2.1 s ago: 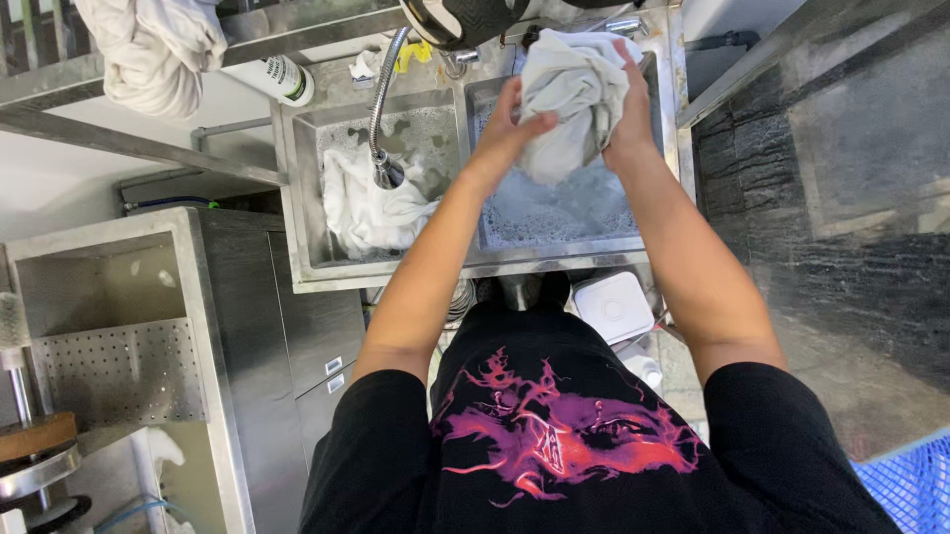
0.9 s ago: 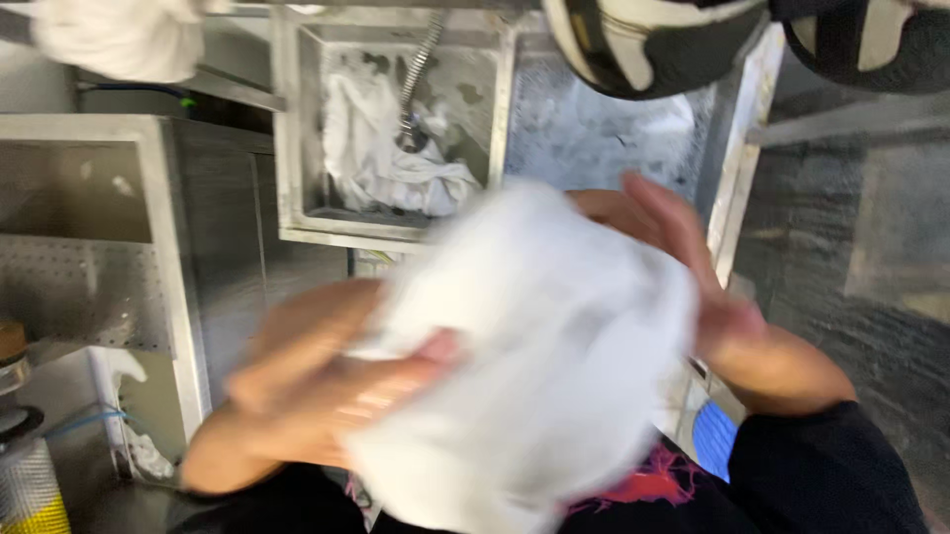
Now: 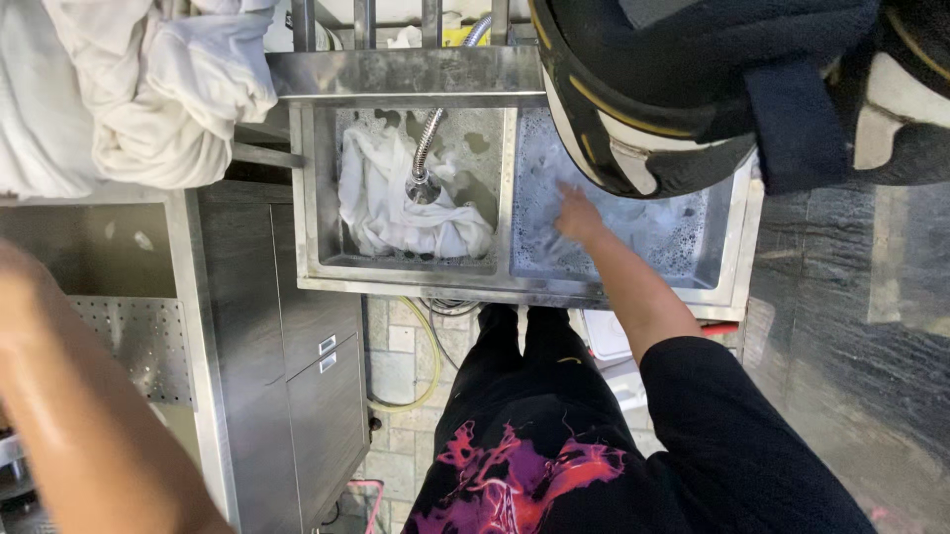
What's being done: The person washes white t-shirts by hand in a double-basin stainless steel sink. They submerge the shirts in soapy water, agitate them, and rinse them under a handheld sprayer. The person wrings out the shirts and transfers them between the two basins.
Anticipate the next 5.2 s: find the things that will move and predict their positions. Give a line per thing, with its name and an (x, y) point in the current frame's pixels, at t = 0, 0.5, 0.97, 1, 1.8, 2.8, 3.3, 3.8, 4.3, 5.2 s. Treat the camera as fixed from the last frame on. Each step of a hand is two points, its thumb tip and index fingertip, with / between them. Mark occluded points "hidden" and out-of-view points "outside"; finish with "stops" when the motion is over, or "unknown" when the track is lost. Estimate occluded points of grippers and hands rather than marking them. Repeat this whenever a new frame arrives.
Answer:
white t-shirt with dark blue print: (623, 215) (604, 194) (689, 209) (697, 213) (727, 208) (596, 241) (610, 225) (600, 199) (530, 163) (651, 159)
right hand: (546, 219)/(556, 179) (667, 199)/(669, 178) (812, 210)/(819, 203) (833, 210)/(840, 201) outside (615, 259)/(606, 224) (680, 211)/(677, 197) (597, 266)/(633, 211) (566, 200)/(578, 164) (684, 160)/(687, 125)

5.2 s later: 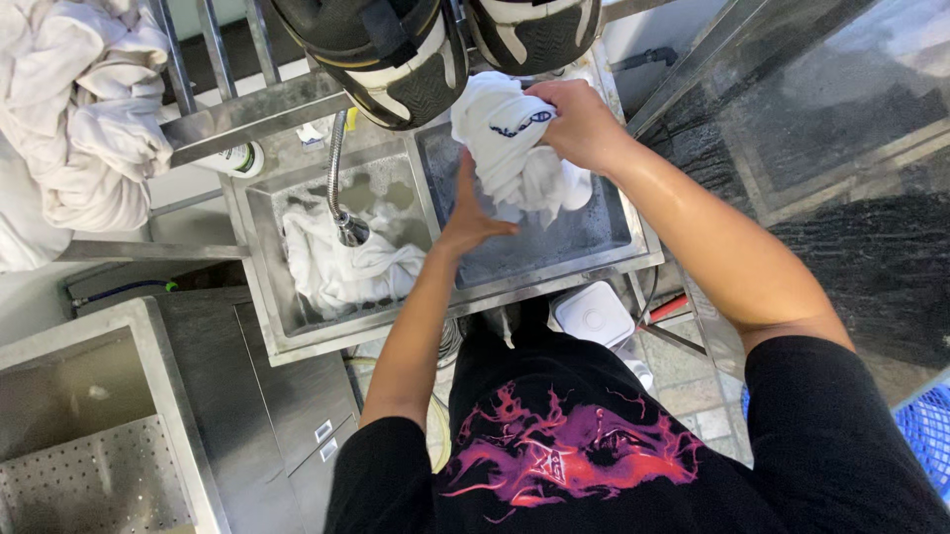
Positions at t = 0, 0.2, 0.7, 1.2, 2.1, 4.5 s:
white t-shirt with dark blue print: (517, 145) (511, 141) (486, 150) (484, 188) (482, 202) hidden
white t-shirt with red print and yellow tag: (341, 267) (341, 267) (341, 267) (341, 267) (341, 267) (276, 273)
left hand: (520, 221)/(469, 151) (519, 185)/(499, 136) (469, 182)/(478, 153) (475, 185)/(454, 147) (442, 163)/(473, 150) (38, 231)/outside
right hand: (520, 129)/(514, 104) (517, 117)/(511, 91) (559, 138)/(501, 142) (505, 186)/(494, 163) (496, 157)/(497, 147) (362, 269)/(360, 256)

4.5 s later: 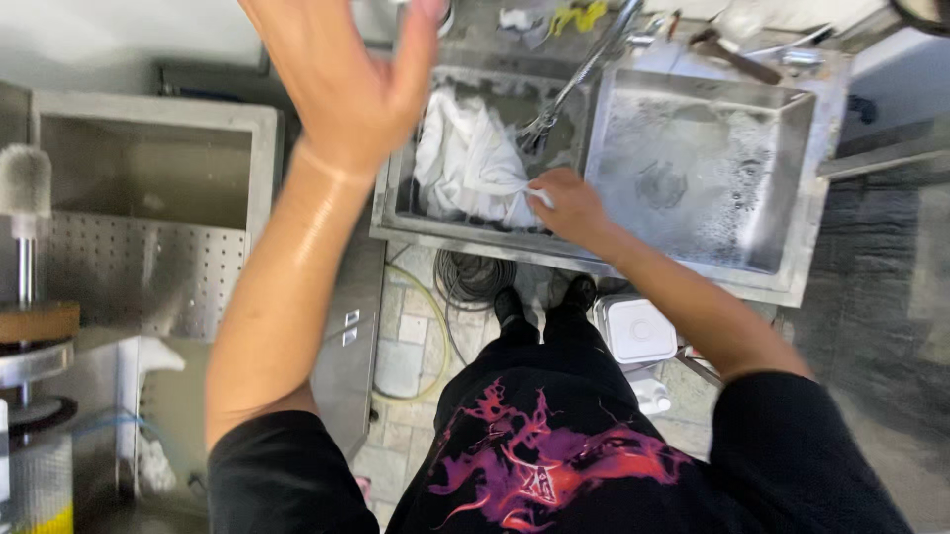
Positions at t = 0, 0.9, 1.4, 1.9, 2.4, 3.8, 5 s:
white t-shirt with red print and yellow tag: (472, 163) (493, 159) (498, 160) (499, 167) (491, 152) (482, 166) (487, 170)
left hand: (417, 7)/outside (473, 196)/(474, 160) (456, 183)/(462, 170) (435, 141)/(436, 128) (499, 194)/(502, 180) (458, 154)/(469, 133) (431, 141)/(426, 128)
right hand: (530, 197)/(531, 183) (531, 174)/(555, 146) (531, 192)/(528, 178) (591, 154)/(586, 136) (519, 212)/(510, 196) (484, 189)/(503, 156) (543, 159)/(549, 151)

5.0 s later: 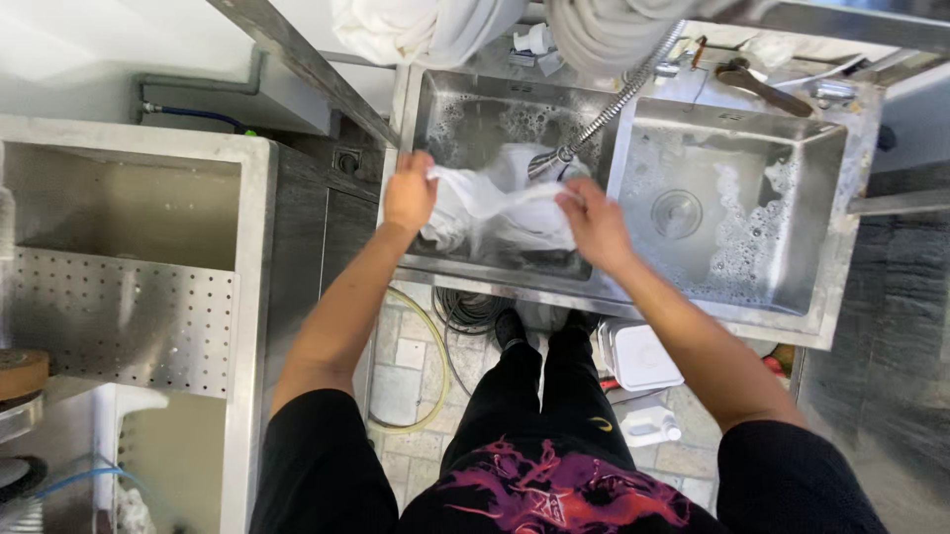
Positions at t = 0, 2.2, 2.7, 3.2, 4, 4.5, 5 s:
white t-shirt with red print and yellow tag: (497, 205) hidden hidden (826, 281) (669, 242) (687, 235) (808, 218)

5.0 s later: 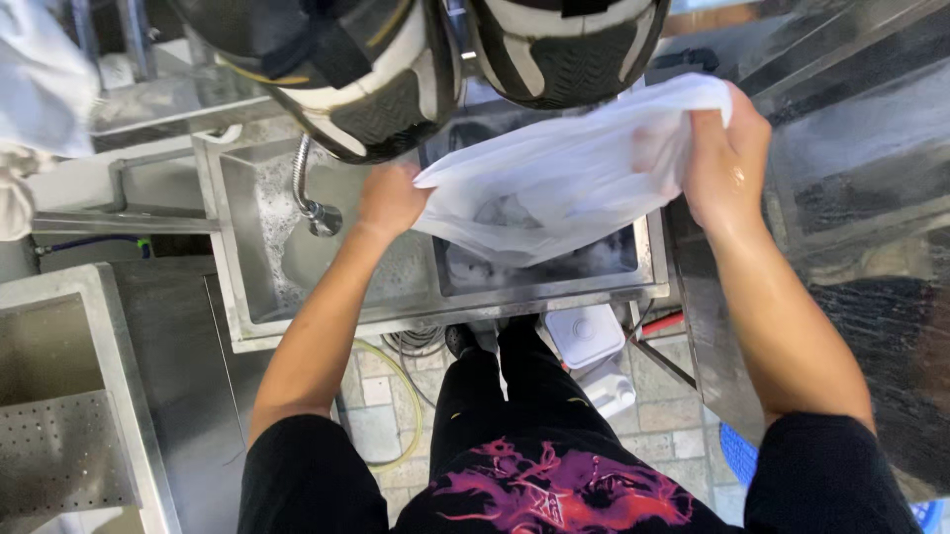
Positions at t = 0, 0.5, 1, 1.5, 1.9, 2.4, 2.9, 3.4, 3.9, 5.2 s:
white t-shirt with red print and yellow tag: (557, 178) (617, 154) (521, 206) (516, 231) (513, 245) (531, 230) (479, 236) (487, 215) (482, 227) (529, 211)
left hand: (436, 188)/(425, 175) (388, 126)/(403, 98) (489, 262)/(492, 244) (494, 242)/(502, 200) (492, 255)/(492, 236) (520, 240)/(518, 218) (451, 184)/(456, 177) (472, 185)/(491, 177) (386, 183)/(451, 164) (525, 260)/(527, 244)
right hand: (702, 94)/(681, 96) (859, 139)/(821, 98) (571, 243)/(567, 219) (525, 238)/(523, 198) (539, 225)/(534, 196) (551, 171)/(558, 152) (576, 179)/(585, 162) (475, 194)/(481, 179) (500, 213)/(505, 203) (578, 167)/(574, 166)

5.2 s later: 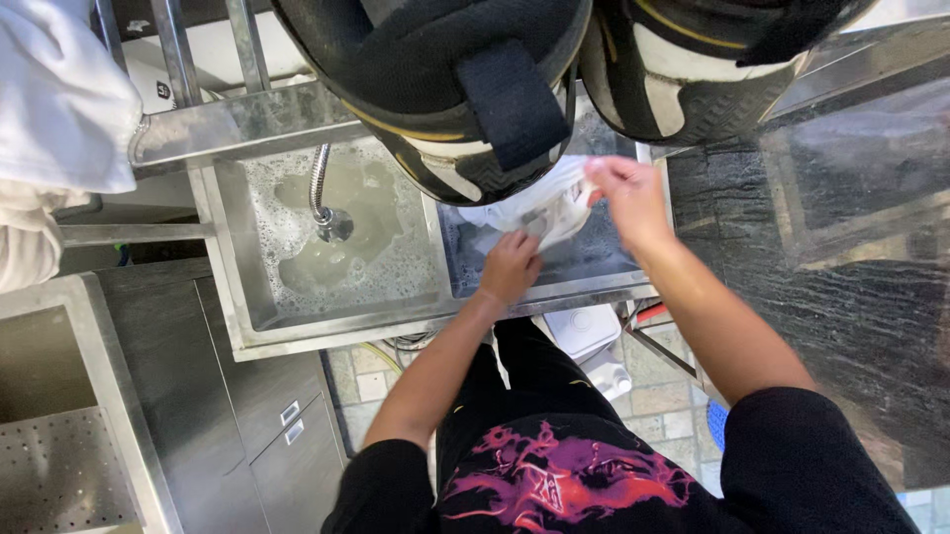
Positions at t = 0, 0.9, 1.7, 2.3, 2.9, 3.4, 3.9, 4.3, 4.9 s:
white t-shirt with red print and yellow tag: (542, 208) (570, 179) (575, 211) (522, 193) (535, 241) (552, 223) (524, 196) (539, 202) (522, 216)
left hand: (535, 257)/(538, 241) (514, 265)/(505, 257) (537, 195)/(520, 154) (529, 196)/(514, 151) (505, 219)/(485, 194) (518, 184)/(523, 192) (445, 187)/(446, 124) (451, 156)/(447, 128) (502, 248)/(490, 233)
right hand: (594, 164)/(589, 164) (663, 109)/(658, 113) (637, 160)/(633, 152) (519, 222)/(529, 186) (550, 206)/(547, 192) (621, 220)/(631, 151) (619, 177)/(638, 172) (620, 222)/(619, 210) (552, 229)/(545, 210)

